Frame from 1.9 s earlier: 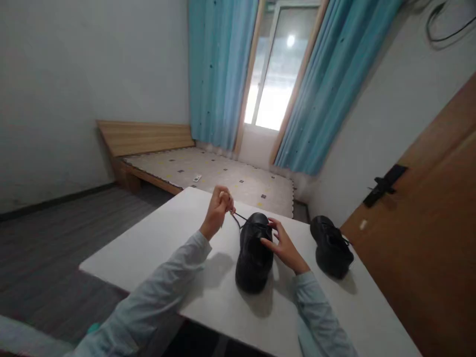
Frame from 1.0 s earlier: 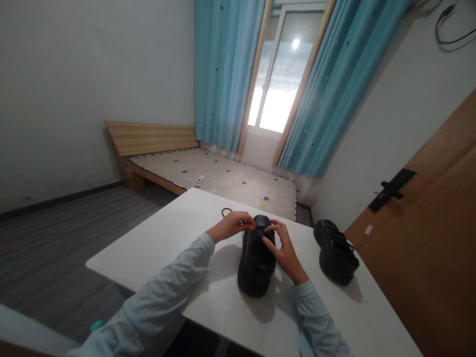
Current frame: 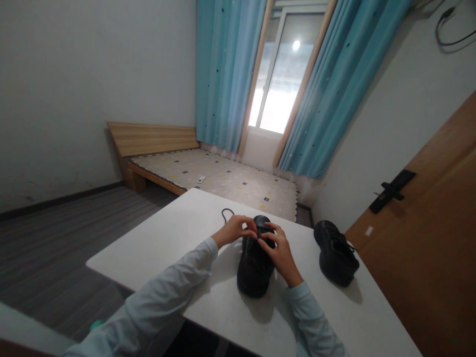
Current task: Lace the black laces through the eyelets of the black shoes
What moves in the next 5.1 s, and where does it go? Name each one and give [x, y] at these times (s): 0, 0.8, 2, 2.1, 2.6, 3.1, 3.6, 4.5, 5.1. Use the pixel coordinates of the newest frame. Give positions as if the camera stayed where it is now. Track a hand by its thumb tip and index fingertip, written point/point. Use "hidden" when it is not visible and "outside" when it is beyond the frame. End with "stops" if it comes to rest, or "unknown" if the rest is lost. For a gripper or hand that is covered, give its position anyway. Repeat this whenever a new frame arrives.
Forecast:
black shoelace: [251, 231] [270, 233] [268, 256] [268, 256] [241, 229] [240, 227] [240, 226] [265, 233] [278, 228]
left hand: [261, 236]/[255, 234] [257, 250]/[263, 226] [257, 248]/[262, 229] [257, 248]/[262, 229] [233, 214]/[234, 213] [221, 219]/[220, 217] [241, 208]/[241, 209] [264, 233]/[261, 227] [260, 231]/[264, 229]
right hand: [259, 239]/[258, 238] [287, 228]/[283, 228] [284, 252]/[280, 255] [282, 256]/[279, 258] [283, 244]/[280, 244] [275, 234]/[276, 236] [280, 229]/[278, 224] [268, 233]/[264, 231] [313, 226]/[313, 228]

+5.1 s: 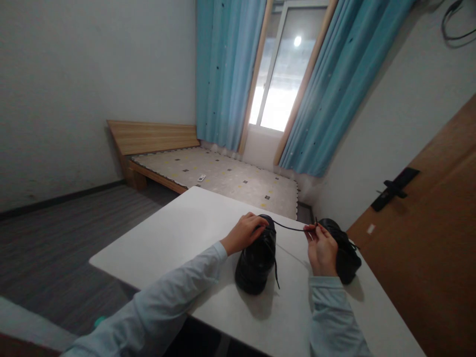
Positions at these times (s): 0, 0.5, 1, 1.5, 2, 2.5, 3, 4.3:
black shoelace: [281, 226] [287, 234] [280, 237] [279, 237] [279, 237] stops
left hand: [264, 229]/[268, 227] [264, 230]/[267, 233] [265, 232]/[268, 233] [265, 232]/[269, 234] [265, 232]/[270, 234] [268, 235]/[269, 236] stops
right hand: [316, 224]/[316, 226] [338, 222]/[338, 224] [286, 232]/[286, 235] [283, 233]/[282, 236] [282, 234]/[281, 236] [278, 234]/[277, 237] [278, 232]/[277, 236] [279, 235]/[270, 232]

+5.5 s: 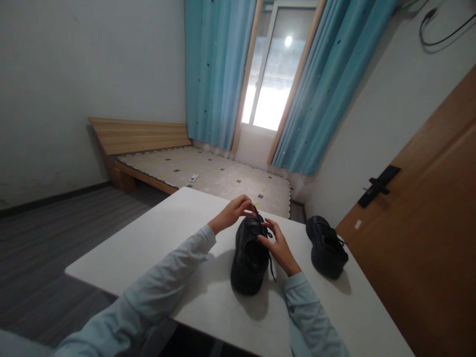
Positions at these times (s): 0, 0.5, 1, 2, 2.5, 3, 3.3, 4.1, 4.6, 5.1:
black shoelace: [261, 220] [240, 216] [235, 211] [236, 222] [246, 228] [246, 229] [248, 229] [251, 231] stops
left hand: [252, 200]/[251, 207] [228, 183]/[228, 188] [214, 176]/[215, 179] [244, 212]/[247, 213] [247, 230]/[246, 229] [248, 233]/[247, 230] [247, 232]/[248, 231] [251, 236]/[253, 229] [250, 235]/[253, 229] [253, 227]/[252, 229]
right hand: [260, 236]/[265, 220] [259, 238]/[268, 220] [260, 239]/[266, 221] [259, 238]/[258, 227] [258, 238]/[256, 234] [258, 237]/[253, 231] [260, 230]/[254, 231] [255, 235]/[250, 234] [255, 235]/[249, 237] [255, 232]/[252, 234]

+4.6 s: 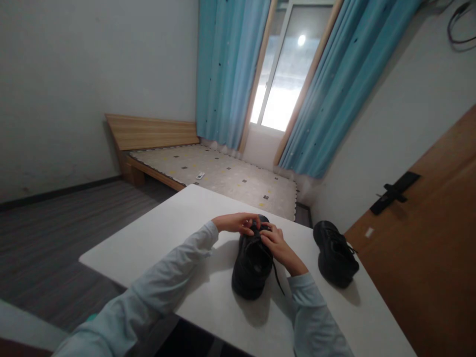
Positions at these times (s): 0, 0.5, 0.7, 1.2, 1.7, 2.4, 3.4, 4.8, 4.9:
black shoelace: [258, 232] [260, 230] [267, 228] [279, 226] [285, 231] [272, 235] [270, 236] [267, 223] [264, 223]
left hand: [256, 236]/[259, 230] [260, 228]/[259, 230] [261, 224]/[259, 228] [256, 245]/[266, 223] [256, 244]/[266, 225] [256, 245]/[266, 227] [266, 240]/[265, 236] [262, 209]/[257, 212] [262, 210]/[259, 213]
right hand: [261, 237]/[255, 238] [261, 233]/[259, 236] [271, 227]/[269, 230] [308, 220]/[306, 222] [332, 227]/[330, 231] [279, 234]/[278, 236] [270, 235]/[265, 230] [267, 245]/[268, 226] [267, 245]/[267, 226]

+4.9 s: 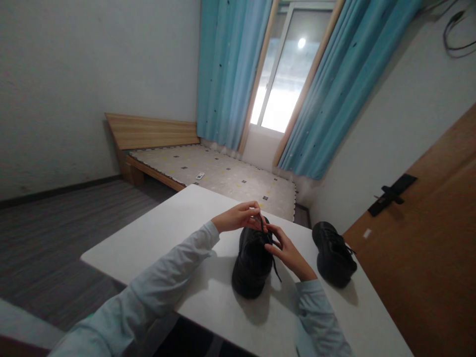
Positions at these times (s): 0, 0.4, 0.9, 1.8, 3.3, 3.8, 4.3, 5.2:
black shoelace: [263, 224] [255, 232] [252, 240] [261, 232] stops
left hand: [260, 211]/[257, 214] [259, 222]/[257, 227] [251, 242]/[248, 246] [261, 229]/[254, 227] [254, 225]/[249, 228] [254, 225]/[250, 228] [261, 227]/[256, 226] [260, 226]/[255, 227]
right hand: [265, 245]/[266, 227] [265, 247]/[265, 228] [264, 247]/[265, 227] [269, 230]/[268, 231] [273, 232]/[273, 236] [273, 232]/[273, 237] [271, 229]/[271, 232] [270, 228]/[271, 235]

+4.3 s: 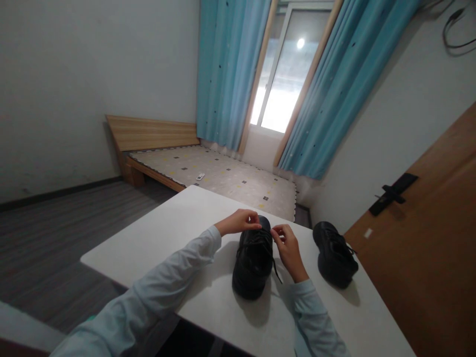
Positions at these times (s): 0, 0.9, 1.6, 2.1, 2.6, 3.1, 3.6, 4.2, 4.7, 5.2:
left hand: [262, 228]/[257, 226] [261, 227]/[256, 228] [258, 228]/[256, 223] [255, 228]/[251, 225] [255, 230]/[250, 227] [263, 233]/[260, 228] [265, 235]/[260, 233] [266, 231]/[264, 228] [257, 230]/[256, 229] [251, 234]/[249, 235]
right hand: [272, 230]/[272, 233] [271, 229]/[272, 236] [272, 231]/[276, 231] [273, 235]/[279, 236] [272, 238]/[278, 240] [273, 232]/[275, 235] [268, 233]/[271, 238] [270, 232]/[276, 232] [272, 235]/[270, 234] [276, 243]/[272, 239]

